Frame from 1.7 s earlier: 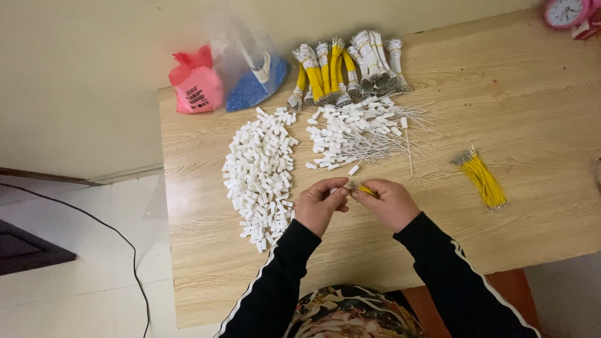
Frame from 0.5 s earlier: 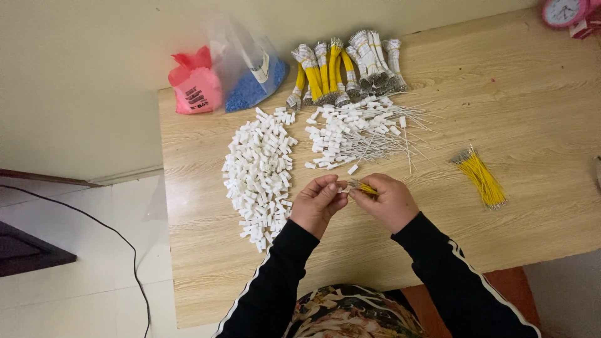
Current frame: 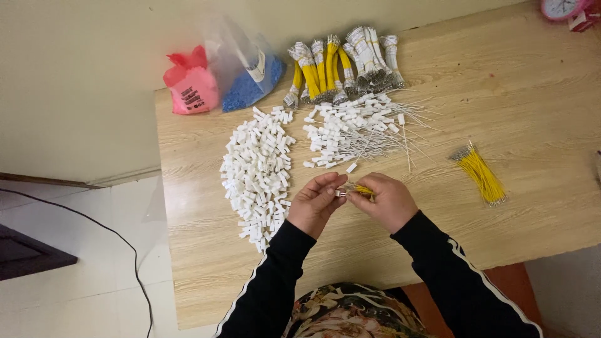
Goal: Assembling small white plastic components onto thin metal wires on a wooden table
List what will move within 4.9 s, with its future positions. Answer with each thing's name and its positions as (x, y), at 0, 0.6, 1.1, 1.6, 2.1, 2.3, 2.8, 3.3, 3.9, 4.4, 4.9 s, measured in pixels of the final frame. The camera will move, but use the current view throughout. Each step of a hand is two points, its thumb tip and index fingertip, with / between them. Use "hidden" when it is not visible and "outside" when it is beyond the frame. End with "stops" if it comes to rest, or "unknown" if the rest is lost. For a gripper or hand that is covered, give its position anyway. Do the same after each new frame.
handful of yellow wires: (361, 190) (358, 188) (358, 191) (351, 191) (402, 162) (386, 174) (376, 168) (358, 176) (362, 175) stops
white connector with wire: (351, 168) (351, 168) (351, 168) (351, 168) (351, 168) (353, 166) (336, 170) (338, 179) (330, 179) (341, 180) (342, 184)
left hand: (335, 190)/(335, 174) (335, 194)/(328, 179) (333, 189)/(332, 183) (332, 191)/(330, 187) (337, 193)/(334, 186) (358, 181)/(349, 165) (340, 175)/(342, 168) (339, 178)/(343, 178) (328, 171)/(331, 174) (332, 174)/(336, 175) (336, 180)/(338, 179)
right hand: (350, 198)/(356, 193) (354, 196)/(354, 190) (353, 198)/(357, 190) (348, 197)/(352, 195) (398, 162)/(393, 170) (379, 173)/(381, 186) (370, 167)/(370, 182) (357, 176)/(357, 190) (352, 179)/(352, 178) (354, 182)/(357, 177) (353, 184)/(357, 181)

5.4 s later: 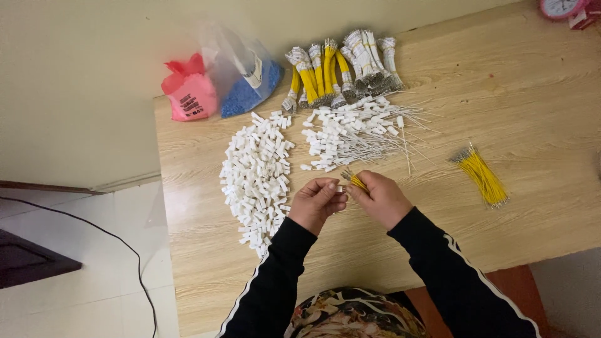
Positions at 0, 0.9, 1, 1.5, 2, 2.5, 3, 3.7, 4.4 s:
handful of yellow wires: (357, 181) (412, 161) (407, 162) (369, 169) (362, 181) (363, 180) (373, 178) (367, 181) (355, 185)
white connector with wire: (305, 167) (305, 167) (305, 167) (330, 168) (340, 183) (342, 184) (339, 183) (343, 186) (341, 193)
left hand: (333, 184)/(335, 183) (314, 179)/(310, 173) (305, 176)/(302, 168) (324, 176)/(328, 169) (342, 185)/(342, 182) (343, 186)/(345, 184) (333, 179)/(339, 175) (337, 181)/(342, 178) (337, 192)/(337, 188)
right hand: (350, 189)/(355, 189) (407, 160)/(401, 167) (402, 161)/(394, 168) (362, 172)/(361, 177) (356, 186)/(358, 194) (353, 184)/(358, 193) (361, 182)/(362, 186) (355, 187)/(359, 189) (351, 193)/(357, 194)

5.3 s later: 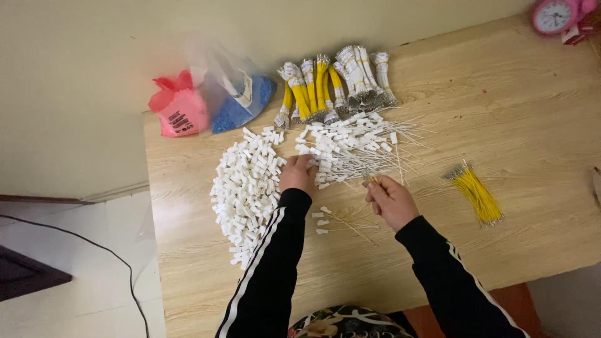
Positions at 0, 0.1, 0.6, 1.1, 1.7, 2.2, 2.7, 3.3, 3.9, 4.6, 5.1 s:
handful of yellow wires: (373, 181) (372, 183) (368, 182) (360, 191) (363, 201) (363, 201) (358, 204) (362, 203) (360, 195) (370, 189) (355, 196)
white connector with wire: (313, 162) (314, 162) (316, 164) (341, 190) (341, 197) (326, 195) (335, 200) (338, 204) (327, 209) (324, 209) hidden
white connector with wire: hidden hidden hidden hidden hidden hidden hidden hidden (304, 198) (305, 195) (327, 197)
left hand: (314, 167)/(309, 157) (315, 167)/(313, 157) (316, 169)/(315, 162) (342, 199)/(339, 189) (338, 200)/(340, 195) (330, 203)/(326, 189) (329, 205)/(333, 194) (330, 206)/(334, 197) (329, 212)/(328, 207) (305, 198)/(301, 194) (327, 200)/(326, 190)
right hand: (371, 182)/(366, 188) (370, 183)/(366, 194) (363, 186)/(361, 190) (355, 196)/(353, 195) (350, 202)/(352, 204) (350, 205)/(353, 199) (351, 209)/(351, 201) (354, 212)/(355, 207) (351, 203)/(352, 207) (365, 190)/(364, 198) (344, 201)/(349, 211)

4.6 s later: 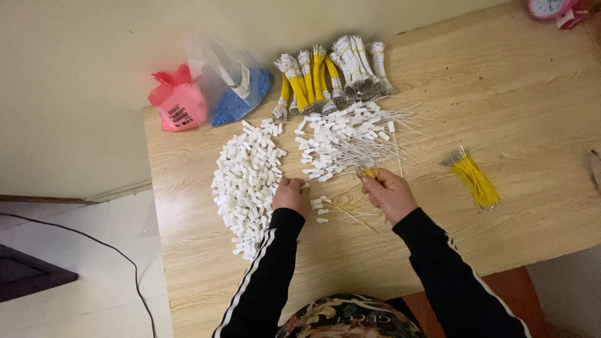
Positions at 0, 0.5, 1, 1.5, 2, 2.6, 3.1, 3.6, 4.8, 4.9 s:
handful of yellow wires: (369, 175) (354, 180) (353, 190) (355, 185) (362, 185) (361, 188) (358, 189) (355, 189) (373, 173) (373, 173)
white connector with wire: (305, 185) (325, 181) (329, 190) (328, 191) (327, 191) (329, 190) (331, 190) (334, 194) hidden hidden
left hand: (306, 189)/(302, 185) (326, 186)/(325, 175) (331, 191)/(332, 190) (331, 189)/(333, 189) (322, 186)/(331, 175) (322, 183)/(330, 174) (324, 185)/(330, 177) (327, 188)/(332, 183) (328, 178)/(323, 170) (324, 174)/(323, 166)
right hand: (364, 176)/(363, 184) (343, 186)/(347, 195) (344, 194)/(343, 197) (345, 188)/(346, 199) (349, 186)/(349, 185) (347, 192)/(351, 188) (346, 193)/(350, 190) (347, 194)/(349, 191) (371, 175)/(367, 179) (370, 175)/(367, 178)

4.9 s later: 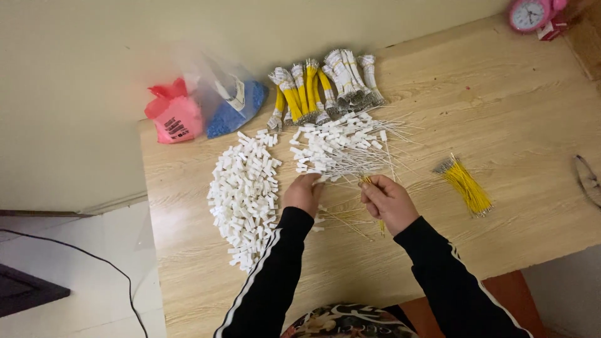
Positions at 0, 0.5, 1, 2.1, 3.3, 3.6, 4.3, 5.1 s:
handful of yellow wires: (367, 182) (350, 187) (356, 181) (348, 192) (410, 198) (363, 203) (356, 191) (361, 192)
white connector with wire: (318, 179) (331, 191) (322, 186) (328, 197) (319, 210) hidden hidden hidden
white connector with wire: hidden hidden hidden (406, 206) (403, 195) (345, 201) (338, 194) (335, 196)
left hand: (319, 184)/(319, 176) (332, 196)/(332, 185) (314, 191)/(318, 182) (319, 193)/(327, 187) (325, 211)/(327, 207) (356, 212)/(352, 194) (334, 199)/(337, 191) (329, 200)/(334, 192)
right hand: (364, 184)/(361, 188) (341, 195)/(341, 193) (346, 189)/(348, 194) (341, 201)/(344, 196) (400, 201)/(411, 202) (352, 214)/(355, 210) (354, 196)/(355, 198) (352, 194)/(352, 197)

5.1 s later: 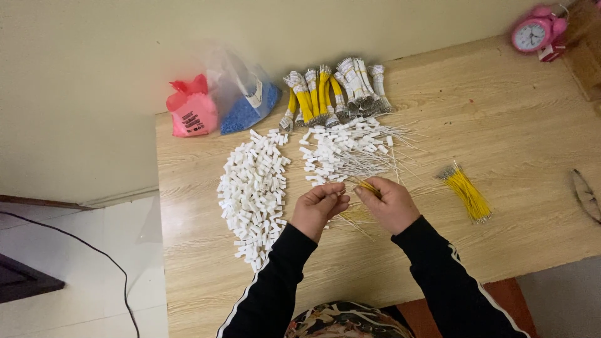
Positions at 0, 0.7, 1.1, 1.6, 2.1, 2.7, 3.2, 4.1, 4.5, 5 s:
handful of yellow wires: (368, 188) (367, 191) (359, 190) (352, 199) (385, 175) (371, 185) (363, 184) stops
white connector with wire: (342, 192) (346, 199) (343, 198) (341, 206) hidden hidden hidden hidden hidden hidden
white connector with wire: hidden hidden hidden hidden hidden (322, 179) (346, 183) (335, 186) (333, 186) (339, 188)
left hand: (336, 196)/(341, 188) (344, 204)/(347, 193) (338, 199)/(343, 191) (339, 209)/(341, 201) (319, 187)/(323, 179) (320, 186)/(320, 181) (341, 186)/(346, 181) (330, 184)/(332, 181) (325, 180)/(331, 180) (333, 182)/(336, 183)
right hand: (360, 190)/(359, 193) (358, 197)/(361, 192) (357, 196)/(358, 196) (349, 203)/(352, 204) (384, 177)/(380, 177) (360, 187)/(361, 188) (354, 187)/(355, 190) (352, 190)/(351, 186) stops

